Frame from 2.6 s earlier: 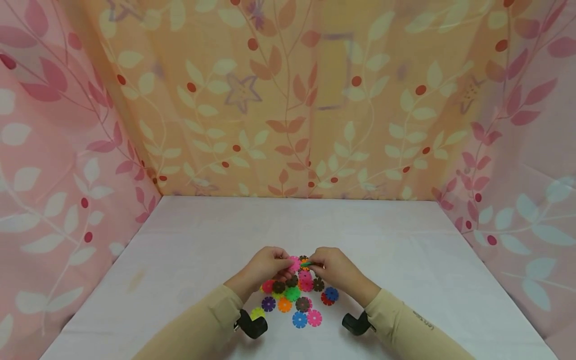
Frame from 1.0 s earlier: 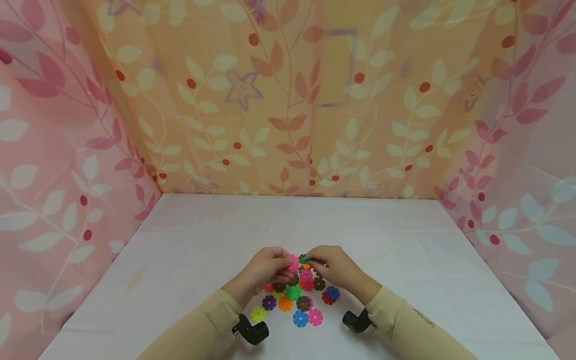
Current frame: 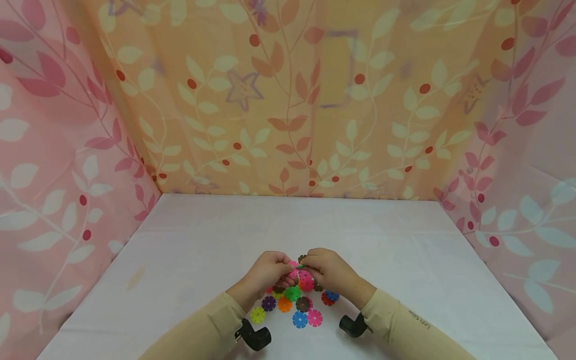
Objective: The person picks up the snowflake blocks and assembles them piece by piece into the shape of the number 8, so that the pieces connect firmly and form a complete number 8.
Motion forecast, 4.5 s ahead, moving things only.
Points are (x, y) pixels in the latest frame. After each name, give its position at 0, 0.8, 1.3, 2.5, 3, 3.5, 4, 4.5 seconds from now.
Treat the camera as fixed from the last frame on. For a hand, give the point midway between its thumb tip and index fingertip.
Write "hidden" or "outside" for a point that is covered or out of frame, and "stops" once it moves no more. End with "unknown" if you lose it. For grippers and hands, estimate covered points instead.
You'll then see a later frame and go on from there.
blue snowflake block: (331, 295) (331, 295) (331, 295) (331, 295) (331, 295) (331, 295) (333, 291) (320, 281)
left hand: (293, 270) (295, 272) (290, 268) (294, 269) (295, 270) (307, 272) (300, 270) (296, 268)
right hand: (301, 272) (304, 270) (309, 265) (304, 272) (304, 270) (312, 277) (330, 297) (319, 286)

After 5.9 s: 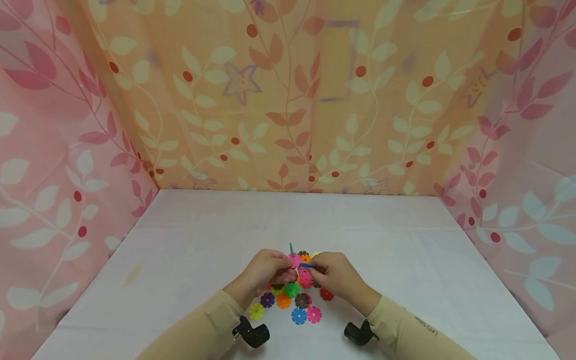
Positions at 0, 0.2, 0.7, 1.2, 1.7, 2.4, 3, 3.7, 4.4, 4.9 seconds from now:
pink snowflake block: (294, 261) (293, 260) (295, 263) (291, 263) (289, 265) (290, 273) (290, 278) stops
dark green snowflake block: (292, 249) (290, 248) (291, 251) hidden hidden (294, 264) (296, 267) stops
blue snowflake block: (307, 266) (305, 264) (302, 266) (299, 266) (294, 275) (289, 287) (287, 290) (286, 291) (281, 327) (281, 327)
red snowflake block: (327, 294) (327, 294) (327, 294) (327, 294) (327, 294) (327, 294) (309, 261) stops
left hand: (293, 266) (293, 266) (294, 270) (289, 256) (291, 260) (296, 269) (297, 273) (298, 274) (301, 274) (302, 276)
right hand: (307, 275) (306, 274) (303, 272) (300, 275) (315, 291) (325, 298) (307, 264) (305, 266) stops

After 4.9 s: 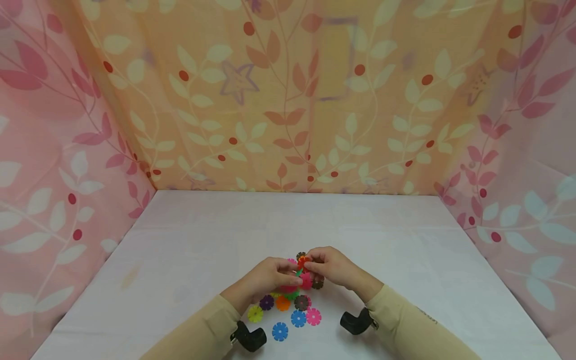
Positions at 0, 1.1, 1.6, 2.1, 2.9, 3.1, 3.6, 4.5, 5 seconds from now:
pink snowflake block: (290, 283) (286, 277) (290, 264) (290, 261) (293, 260) stops
dark green snowflake block: (298, 273) hidden (285, 253) stops
red snowflake block: (304, 263) (318, 248) (302, 266) (302, 260) stops
left hand: (301, 278) (295, 269) (288, 261) (289, 264) (291, 267) stops
right hand: (302, 271) (315, 254) (301, 272) stops

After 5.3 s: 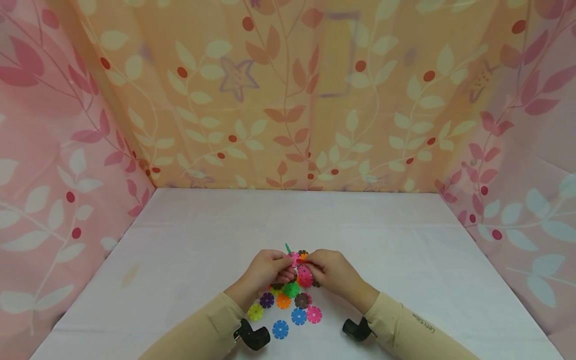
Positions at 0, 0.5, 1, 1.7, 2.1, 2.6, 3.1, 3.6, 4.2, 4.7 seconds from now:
pink snowflake block: (293, 259) (295, 260) (299, 261) (277, 244) (282, 261) (289, 265) (291, 264) (292, 258) stops
dark green snowflake block: (288, 249) (288, 251) (292, 251) (271, 234) (278, 250) (285, 253) (287, 253) (286, 247) stops
red snowflake block: (302, 261) (302, 264) (304, 263) (305, 266) (318, 282) stops
brown snowflake block: hidden hidden hidden hidden (318, 268) (325, 268) (312, 265) (304, 261) stops
left hand: (294, 265) (294, 266) (297, 267) (279, 252) (280, 264) (286, 268) (290, 268) (291, 263) stops
right hand: (302, 268) (301, 269) (303, 269) (310, 275) (322, 278) (322, 273) (314, 269) (304, 269) stops

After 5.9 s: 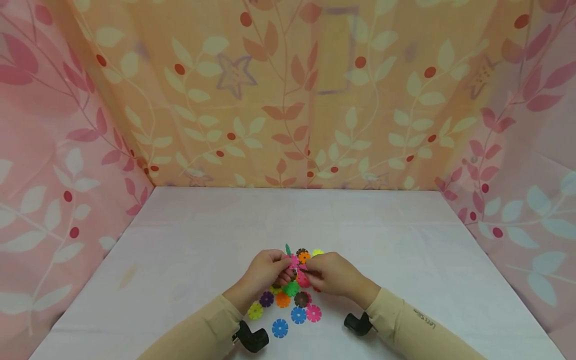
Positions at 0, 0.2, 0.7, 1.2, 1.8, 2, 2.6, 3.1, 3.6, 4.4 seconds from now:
pink snowflake block: (293, 262) (281, 253) (287, 260) (291, 265) (292, 261) stops
dark green snowflake block: (288, 250) (277, 242) (282, 249) (289, 253) stops
brown snowflake block: (304, 269) (308, 280) (310, 286) stops
yellow snowflake block: (318, 252) (318, 252) (319, 255) (318, 253) (306, 264) (304, 265) (303, 264) (301, 262) (299, 264) (300, 266)
right hand: (308, 281) (310, 287) (317, 262) (316, 258) (308, 270) (305, 272) (306, 274) stops

